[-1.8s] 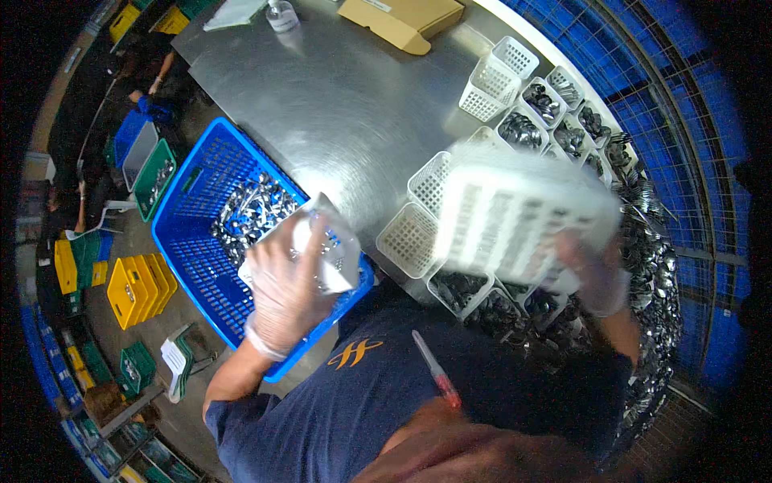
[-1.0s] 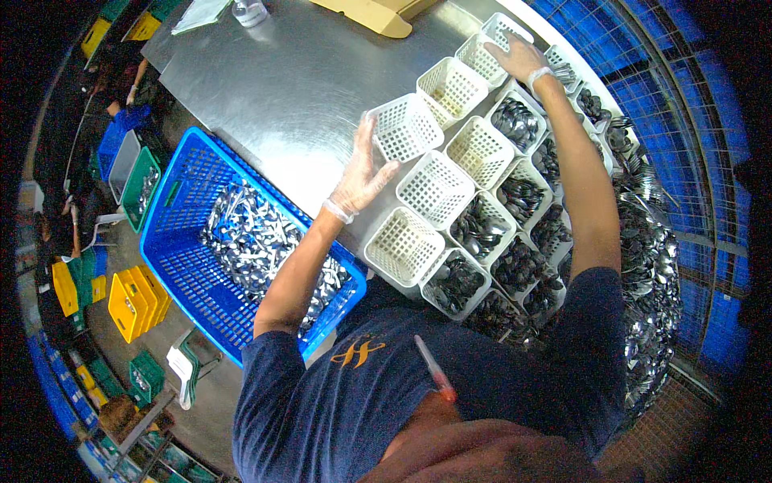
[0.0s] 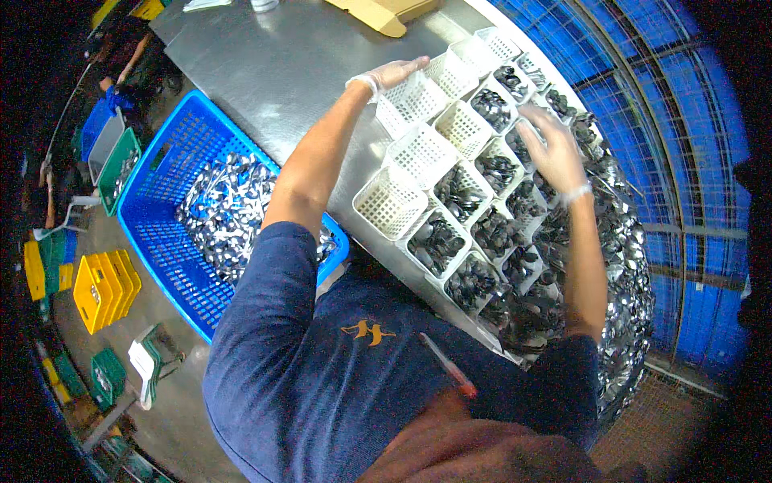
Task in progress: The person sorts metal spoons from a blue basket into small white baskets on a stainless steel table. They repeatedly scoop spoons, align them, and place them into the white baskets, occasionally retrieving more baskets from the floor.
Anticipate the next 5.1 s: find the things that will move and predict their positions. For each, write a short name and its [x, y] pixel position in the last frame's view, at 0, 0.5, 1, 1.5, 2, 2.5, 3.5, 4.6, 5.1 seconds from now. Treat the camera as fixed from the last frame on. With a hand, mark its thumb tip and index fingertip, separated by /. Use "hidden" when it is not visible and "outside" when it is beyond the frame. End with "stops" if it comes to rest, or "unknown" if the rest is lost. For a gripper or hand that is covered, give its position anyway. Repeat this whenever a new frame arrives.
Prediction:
left hand: [427, 60]/[424, 68] [295, 123]/[297, 111] [214, 291]/[210, 279] [236, 273]/[234, 263] [265, 242]/[259, 239] [271, 236]/[270, 234] [206, 202]/[192, 192] [210, 174]/[212, 169] [205, 183]/[203, 176]
right hand: [520, 127]/[521, 110] [529, 299]/[543, 262] [439, 332]/[434, 324] [328, 345]/[326, 337] [319, 273]/[317, 265] [307, 239]/[312, 235] [243, 189]/[254, 183] [273, 192]/[286, 188] [269, 193]/[281, 190]

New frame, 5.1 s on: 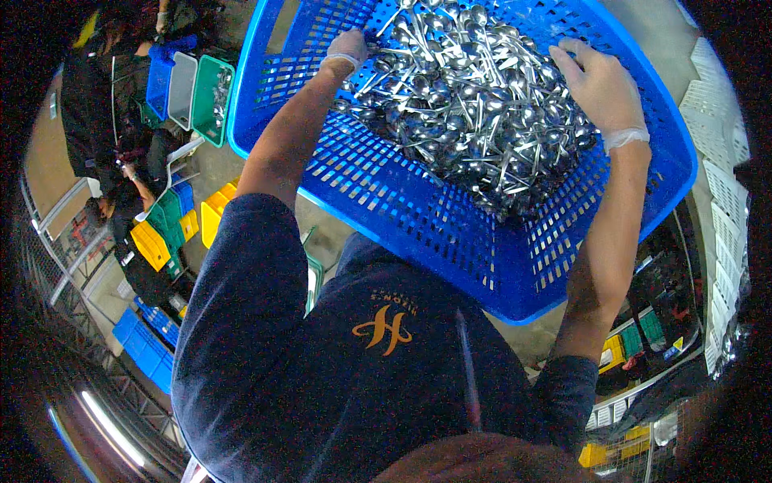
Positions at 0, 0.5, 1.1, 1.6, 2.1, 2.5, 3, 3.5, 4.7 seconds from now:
bunch of metal spoons: hidden [519, 46] [541, 28] hidden hidden hidden hidden hidden [529, 80]
left hand: [366, 49]/[359, 42] [377, 20]/[375, 11] [405, 71]/[397, 69] [405, 48]/[417, 40] [411, 65]/[428, 45] [393, 111]/[432, 98] [374, 44]/[370, 24] [415, 94]/[414, 88] [448, 82]/[446, 72]
right hand: [557, 53]/[563, 49] [513, 53]/[519, 33] [534, 30]/[551, 38] [516, 30]/[529, 36] [526, 10]/[538, 20] [557, 14]/[568, 28] [585, 15]/[590, 21] [577, 17]/[581, 19] [549, 26]/[535, 32]

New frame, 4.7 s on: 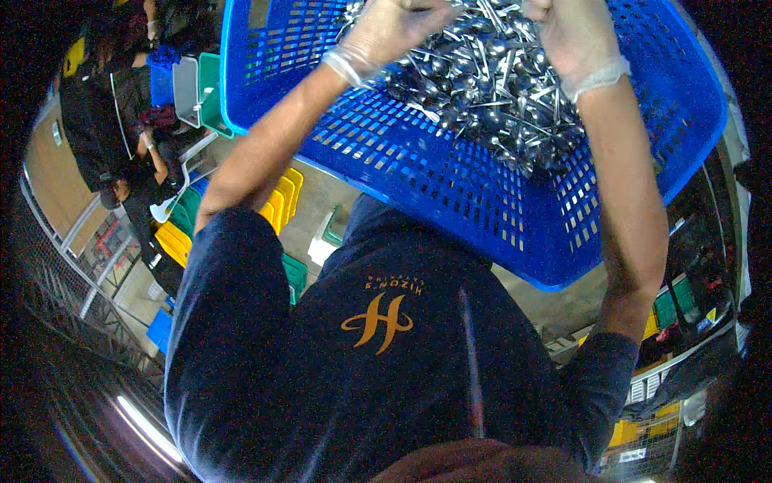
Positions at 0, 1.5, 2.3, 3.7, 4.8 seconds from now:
left hand: [443, 26]/[440, 17] [398, 103]/[396, 100] [396, 88]/[393, 82] [518, 109]/[529, 96] [459, 36]/[462, 24]

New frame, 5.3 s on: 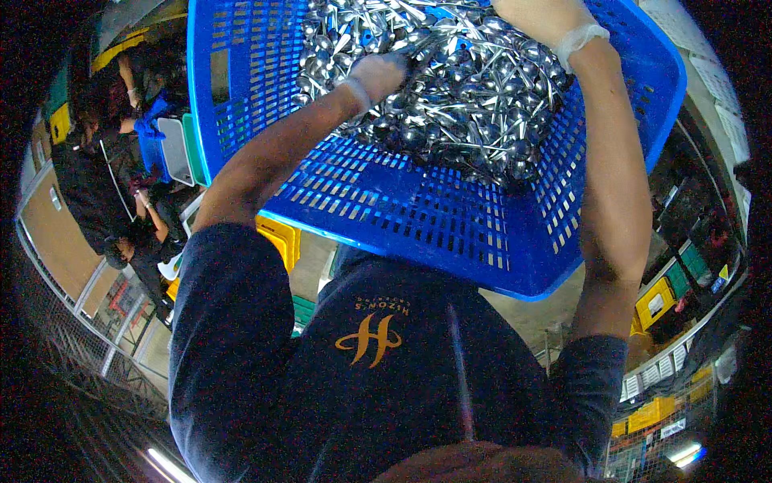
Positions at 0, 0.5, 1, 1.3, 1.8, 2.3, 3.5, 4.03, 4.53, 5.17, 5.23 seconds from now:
bunch of metal spoons: hidden [455, 9] hidden hidden hidden hidden hidden outside [361, 7] [454, 226] [475, 223]
left hand: [392, 78]/[393, 74] [374, 57]/[380, 50] outside [392, 32]/outside [432, 144]/[439, 112] [384, 21]/[381, 17] outside [476, 113]/[461, 66] outside [390, 206]/[379, 156] [414, 210]/[387, 171]
right hand: outside outside outside outside outside outside outside outside [386, 35]/[393, 34] [488, 251]/[457, 238] [532, 239]/[507, 221]

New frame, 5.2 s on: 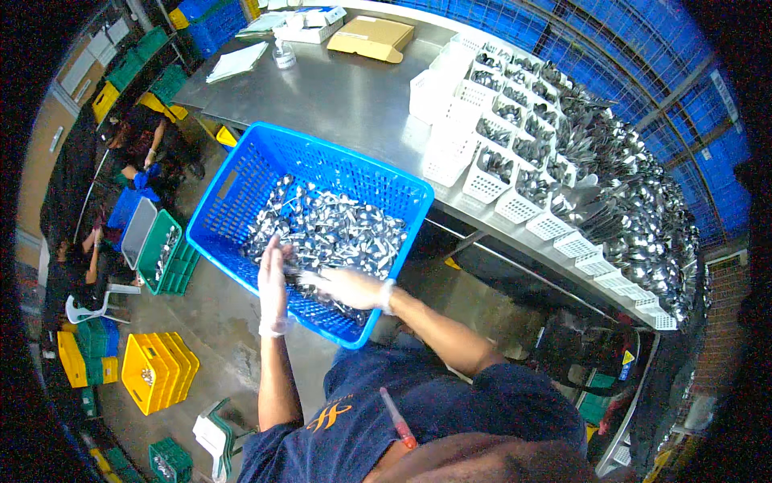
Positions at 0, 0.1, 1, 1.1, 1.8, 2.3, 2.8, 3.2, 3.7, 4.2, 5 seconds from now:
bunch of metal spoons: [302, 277] [312, 276] [524, 27] [519, 26] hidden hidden hidden hidden hidden hidden hidden
left hand: [275, 250]/[278, 239] [285, 264]/[278, 249] [284, 313]/[254, 306] [284, 314]/[254, 306] [291, 303]/[267, 292] [334, 290]/[328, 286] [323, 288]/[319, 283] [279, 249]/[275, 250] [289, 219]/[285, 203] [290, 205]/[289, 204] [333, 211]/[340, 215]
right hand: [317, 290]/[302, 283] [345, 290]/[331, 282] [529, 36]/[534, 39] [522, 35]/[528, 36] [525, 19]/[525, 12] [425, 100]/[422, 88] [349, 194]/[346, 188] [327, 183]/[332, 180] [348, 203]/[358, 200] [348, 203]/[358, 202] [332, 206]/[336, 207]

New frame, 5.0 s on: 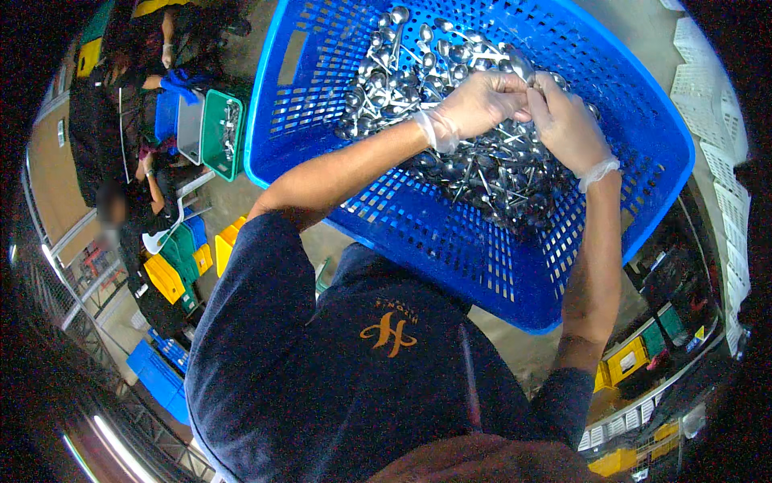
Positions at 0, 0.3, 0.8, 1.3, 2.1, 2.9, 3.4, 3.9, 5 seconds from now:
bunch of metal spoons: [523, 72] [530, 75] [523, 64] [534, 74] [496, 59] [509, 53] [538, 72] [552, 69] [542, 63]
left hand: [530, 100]/[535, 102] [413, 62]/[417, 57] [366, 73]/[361, 69] [500, 116]/[498, 107] [431, 50]/[430, 42] [412, 91]/[408, 85] [495, 89]/[494, 85] [380, 36]/[380, 28] [381, 11]/[381, 8]
right hand: [532, 93]/[533, 91] [539, 85]/[539, 83] [534, 76]/[536, 75] [531, 64]/[512, 62] [505, 79]/[507, 74] [520, 69]/[526, 77] [528, 62]/[511, 57] [546, 52]/[537, 64] [544, 62]/[546, 73]

